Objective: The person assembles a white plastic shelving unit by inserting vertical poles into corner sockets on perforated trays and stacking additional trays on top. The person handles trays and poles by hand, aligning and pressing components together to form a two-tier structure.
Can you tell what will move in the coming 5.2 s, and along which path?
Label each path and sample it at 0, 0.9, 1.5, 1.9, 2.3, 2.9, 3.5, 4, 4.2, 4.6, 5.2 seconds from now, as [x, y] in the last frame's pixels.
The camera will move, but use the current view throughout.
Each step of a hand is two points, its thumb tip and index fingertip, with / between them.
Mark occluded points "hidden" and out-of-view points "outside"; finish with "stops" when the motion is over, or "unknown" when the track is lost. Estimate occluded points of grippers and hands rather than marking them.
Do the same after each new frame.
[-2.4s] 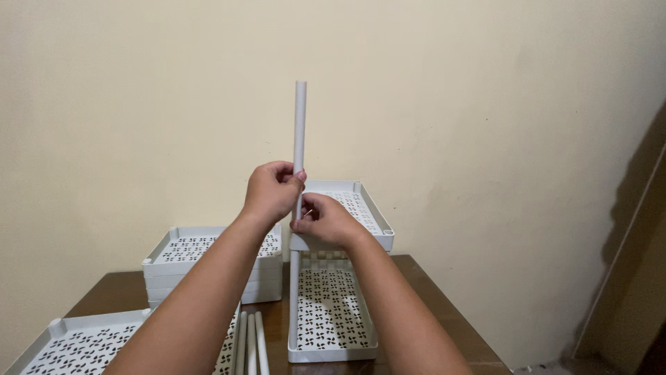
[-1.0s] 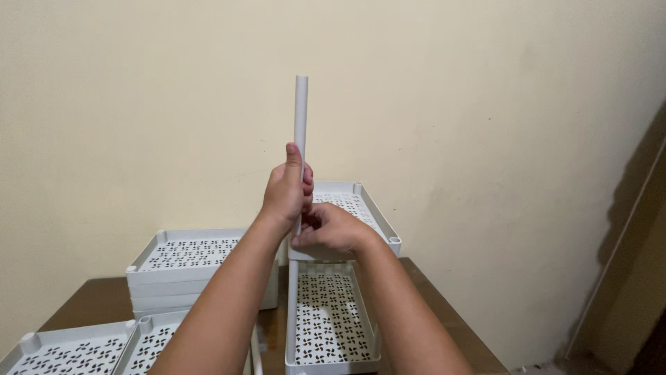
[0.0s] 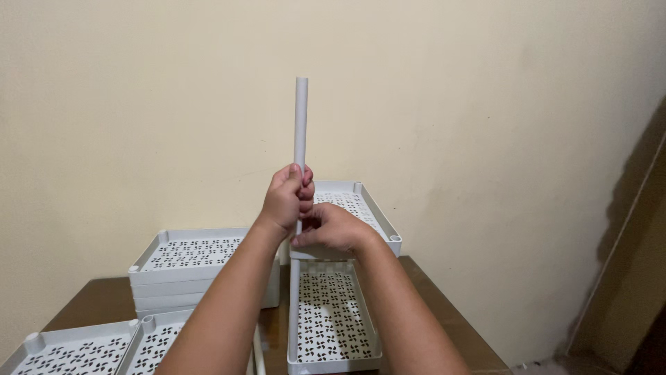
left hand: [297, 161]/[305, 181] [290, 162]/[304, 184] [294, 170]/[307, 192] [289, 170]/[303, 191] [296, 176]/[303, 184] [315, 169]/[305, 197] [313, 170]/[313, 199] [316, 176]/[312, 192] [314, 165]/[311, 193] [320, 168]/[306, 194] [321, 177]/[302, 195]
right hand: [296, 246]/[293, 230] [297, 244]/[290, 230] [298, 247]/[291, 233] [295, 246]/[290, 235] [291, 242]/[282, 224] [284, 262]/[311, 252] [297, 253]/[314, 252] [288, 252]/[312, 251] [291, 256]/[311, 249] [289, 253]/[315, 255] [289, 253]/[316, 255]

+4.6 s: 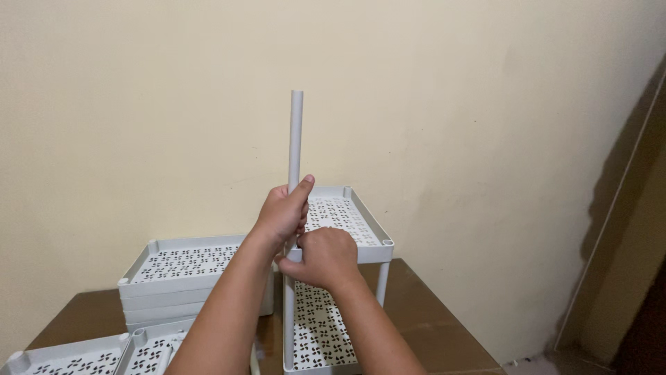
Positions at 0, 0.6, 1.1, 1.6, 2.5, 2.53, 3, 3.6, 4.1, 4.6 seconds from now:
white plastic pole: [295, 169] [293, 170] [292, 168] [293, 168] [292, 170] [292, 170] [294, 168] [294, 168] [285, 180] [285, 180]
left hand: [310, 175]/[297, 202] [311, 184]/[293, 202] [305, 188]/[303, 209] [309, 189]/[298, 210] [304, 182]/[303, 204] [304, 180]/[303, 204] [309, 177]/[298, 203] [308, 182]/[301, 203] [261, 311]/[256, 312] outside
right hand: [282, 261]/[307, 261] [282, 261]/[308, 261] [285, 263]/[305, 255] [282, 261]/[302, 254] [290, 254]/[302, 258] [290, 255]/[303, 258] [286, 253]/[304, 257] [285, 252]/[305, 261] [272, 344]/[275, 334] outside

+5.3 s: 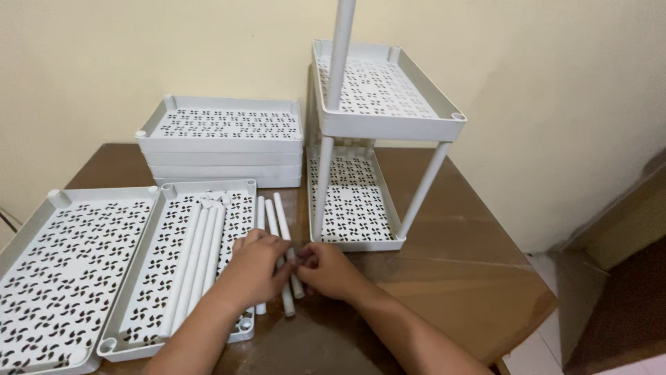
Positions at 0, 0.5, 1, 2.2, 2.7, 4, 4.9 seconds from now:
white plastic pole: [287, 244] [295, 260] [302, 249] outside outside outside outside
white two-tier shelf unit: [380, 129] [380, 129] [380, 129] [372, 124] [365, 130] [361, 135] [354, 134]
left hand: [290, 266]/[292, 245] [287, 261]/[285, 237] [297, 261]/[281, 251] [417, 134]/[406, 117] [403, 131]/[387, 139] [468, 86]/[461, 86] [425, 160]/[416, 131]
right hand: [294, 270]/[298, 264] [291, 271]/[286, 250] [303, 245]/[292, 236] [472, 68]/[469, 55] [463, 83]/[459, 68] [458, 104]/[456, 92] outside/[479, 25]

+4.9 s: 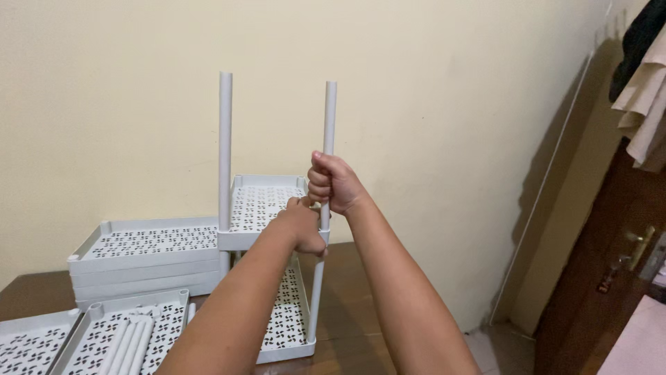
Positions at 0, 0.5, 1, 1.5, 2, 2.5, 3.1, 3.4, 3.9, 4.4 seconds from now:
left hand: [321, 253]/[313, 233] [325, 256]/[327, 220] [325, 257]/[316, 244] [326, 257]/[313, 244] [325, 258]/[324, 250] [329, 258]/[315, 245] [317, 259]/[320, 243] [329, 261]/[313, 245] [327, 259]/[320, 243] [329, 261]/[320, 237]
right hand: [317, 150]/[331, 171] [319, 150]/[325, 168] [330, 163]/[327, 189] [340, 167]/[329, 197] [336, 172]/[324, 195] [341, 159]/[330, 185] [331, 166]/[318, 184] [336, 170]/[326, 193] [335, 170]/[321, 191] [337, 166]/[320, 188]

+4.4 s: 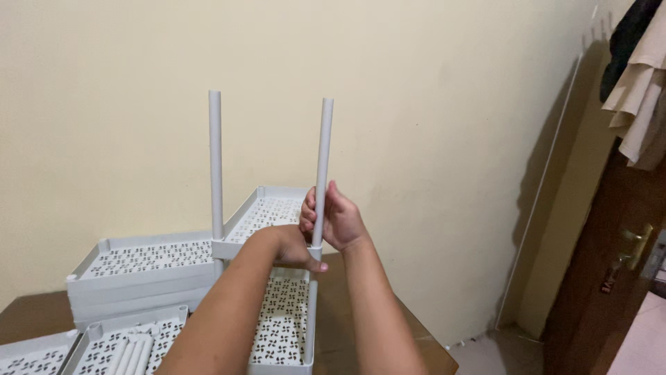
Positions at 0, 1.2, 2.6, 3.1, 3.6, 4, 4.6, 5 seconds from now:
left hand: [325, 273]/[317, 249] [326, 271]/[317, 248] [315, 270]/[318, 261] [319, 281]/[305, 260] [320, 277]/[315, 257] [311, 278]/[321, 265] [322, 279]/[311, 246] [318, 279]/[321, 259]
right hand: [330, 178]/[313, 201] [327, 188]/[316, 208] [313, 195]/[306, 207] [324, 183]/[307, 202] [322, 177]/[312, 200] [313, 178]/[305, 197] [330, 177]/[315, 205] [324, 181]/[312, 207]

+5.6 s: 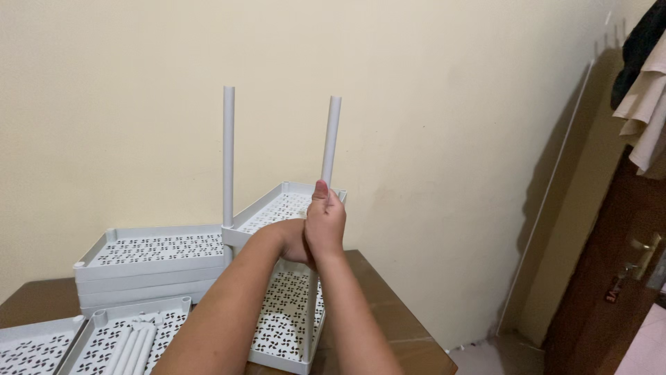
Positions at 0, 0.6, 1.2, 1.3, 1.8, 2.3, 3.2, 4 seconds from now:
left hand: [317, 270]/[321, 256] [327, 276]/[314, 255] [318, 272]/[321, 262] [320, 272]/[323, 261] [322, 264]/[313, 244] [231, 314]/[217, 307] outside/[208, 364] outside/[218, 365]
right hand: [322, 182]/[311, 205] [335, 184]/[322, 212] [319, 188]/[311, 206] [318, 189]/[310, 208] [320, 194]/[311, 205] [252, 278]/[255, 268] outside/[225, 371] outside/[224, 357]

